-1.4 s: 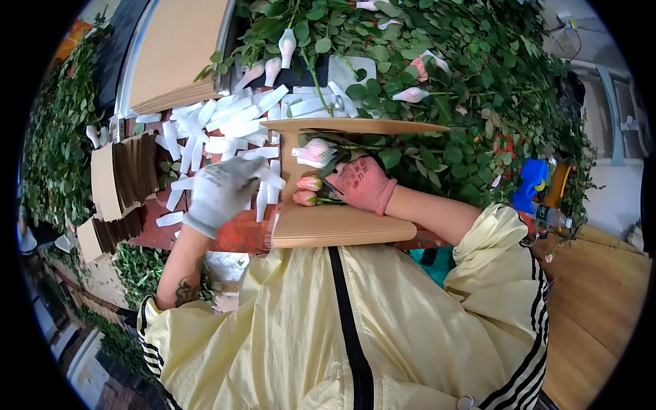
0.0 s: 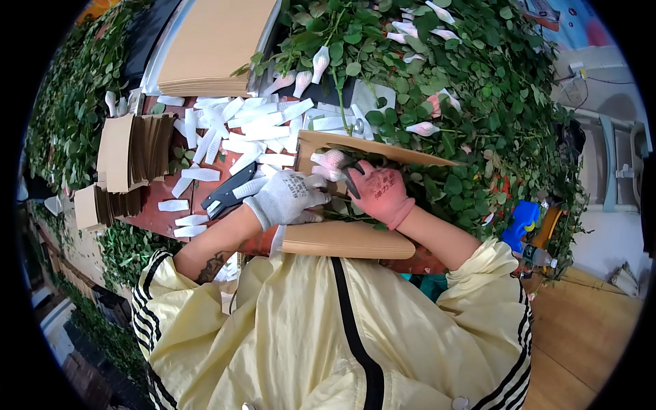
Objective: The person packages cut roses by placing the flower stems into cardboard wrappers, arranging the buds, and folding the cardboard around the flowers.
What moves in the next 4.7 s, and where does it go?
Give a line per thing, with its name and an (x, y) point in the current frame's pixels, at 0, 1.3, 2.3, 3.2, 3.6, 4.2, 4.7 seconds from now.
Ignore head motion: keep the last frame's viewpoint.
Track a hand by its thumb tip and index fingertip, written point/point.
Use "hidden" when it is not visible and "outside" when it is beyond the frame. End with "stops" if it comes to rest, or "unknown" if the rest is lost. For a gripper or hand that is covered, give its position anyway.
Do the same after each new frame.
left hand: (316, 217)/(325, 198) (304, 184)/(307, 172) (258, 167)/(260, 160) (319, 211)/(325, 193) (322, 211)/(328, 195) (308, 167)/(308, 156) (330, 214)/(347, 198)
right hand: (350, 193)/(354, 173) (348, 188)/(343, 176) (350, 188)/(344, 176) (359, 173)/(349, 158) (354, 180)/(351, 161) (352, 173)/(347, 160) (350, 173)/(344, 161)

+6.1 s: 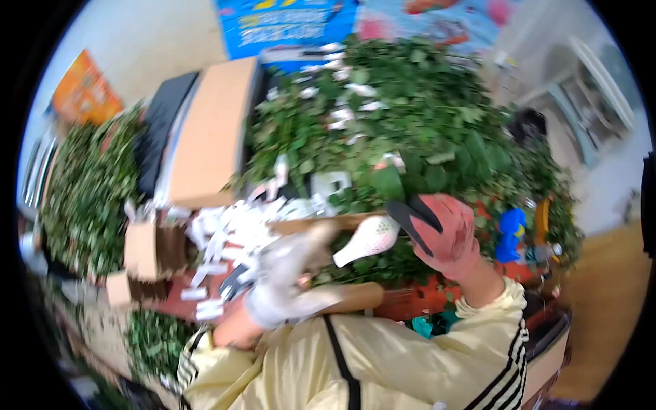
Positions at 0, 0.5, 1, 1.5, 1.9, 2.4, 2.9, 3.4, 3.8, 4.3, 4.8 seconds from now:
pink rose with leafy stem: (377, 235) (428, 213) (466, 219) (557, 271) outside (404, 350) hidden hidden hidden hidden hidden
rose with white net sleeve: hidden (372, 107) (372, 107) (372, 107) (372, 107) (372, 107) (374, 107) (383, 107) (629, 160) (494, 134) (299, 107)
pink rose with leafy stem: hidden hidden hidden hidden hidden hidden hidden hidden (374, 140) (374, 140) (401, 117)
left hand: (341, 284)/(336, 234) (201, 245)/(203, 237) (248, 255)/(250, 241) (287, 276)/(285, 258) (286, 265)/(293, 249) (316, 311)/(315, 284) (314, 302)/(319, 292) (314, 304)/(320, 293) (318, 304)/(319, 292) (318, 303)/(318, 291) (318, 309)/(320, 292)
right hand: (415, 239)/(408, 217) (439, 224)/(448, 199) (461, 229)/(475, 206) (552, 276)/(554, 248) outside (405, 358)/(408, 353) (403, 118)/(403, 111) (419, 116)/(417, 111) (599, 162)/(609, 150) (518, 141)/(521, 122) (312, 94)/(305, 87)

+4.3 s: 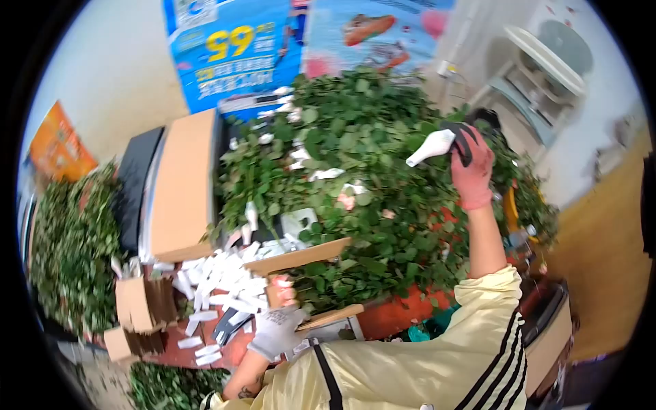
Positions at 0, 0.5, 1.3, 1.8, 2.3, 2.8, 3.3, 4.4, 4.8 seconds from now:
rose with white net sleeve: (436, 145) (259, 154) (226, 216) stops
pink rose with leafy stem: (328, 174) (350, 148) (382, 111) (363, 315) (330, 264) (369, 296) (529, 208) (275, 279) (282, 273)
left hand: (307, 330)/(304, 319) (308, 335)/(306, 320) (311, 331)/(308, 318) (337, 364)/(325, 345) (228, 323)/(223, 323) (360, 322)/(356, 284) (298, 300)/(298, 276) (298, 307)/(296, 291) (299, 303)/(291, 282)
right hand: (456, 146)/(454, 128) (267, 143)/(260, 137) (409, 122)/(408, 121) (380, 306)/(364, 301) (369, 268)/(360, 256) (372, 291)/(365, 275) (509, 220)/(522, 197) (299, 281)/(288, 272) (316, 278)/(303, 267)

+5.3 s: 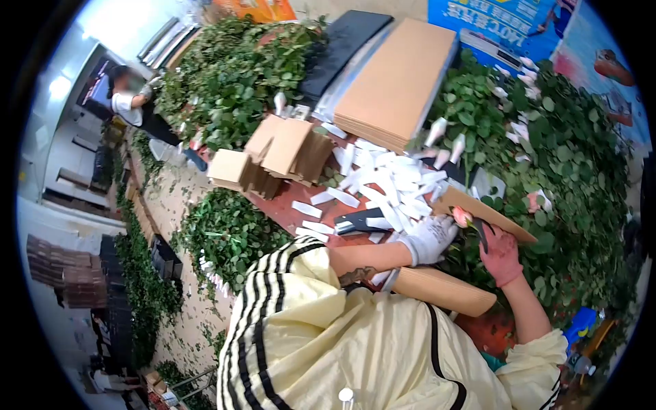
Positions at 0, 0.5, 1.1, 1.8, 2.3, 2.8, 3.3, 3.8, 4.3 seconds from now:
pink rose with leafy stem: (461, 217) (445, 217) stops
left hand: (443, 255)/(453, 226) (436, 260)/(446, 240) (437, 260)/(448, 241) (436, 244)/(440, 240) (432, 241)/(436, 236) (432, 253)/(435, 249) (432, 250)/(436, 245) (418, 262)/(420, 263) (428, 250)/(425, 244)
right hand: (480, 244)/(481, 223) (467, 239)/(463, 222) (455, 236)/(461, 219) (450, 264)/(456, 258) (444, 254)/(444, 250) (438, 269)/(445, 261) (442, 274)/(447, 263) (436, 267)/(441, 261) (432, 268)/(439, 261)

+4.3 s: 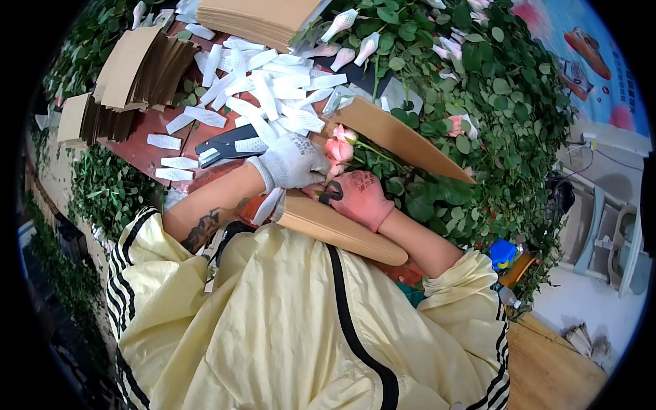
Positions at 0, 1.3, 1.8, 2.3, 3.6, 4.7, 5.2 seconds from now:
left hand: (321, 180)/(317, 171) (316, 180)/(337, 166) (313, 182)/(335, 165) (319, 169)/(337, 152) (325, 172)/(341, 156) unknown
right hand: (329, 200)/(338, 190) (351, 172)/(363, 161) (353, 166)/(360, 159) (360, 162)/(371, 153) (363, 145)/(368, 143) unknown

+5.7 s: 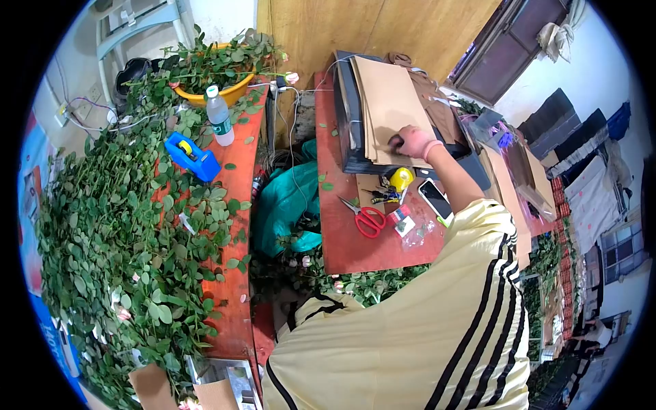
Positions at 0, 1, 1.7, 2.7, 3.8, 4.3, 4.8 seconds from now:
large corrugated cardboard sheet: (392, 108) (105, 389) (151, 399) (158, 401) (150, 403) stops
small cardboard piece: hidden hidden hidden hidden outside (193, 405) (189, 405)
right hand: (397, 151)/(394, 143) (168, 353)/(153, 335) (182, 362)/(178, 353) (222, 400)/(208, 404) (215, 404)/(192, 405) (176, 400)/(184, 404) (181, 406)/(181, 405)

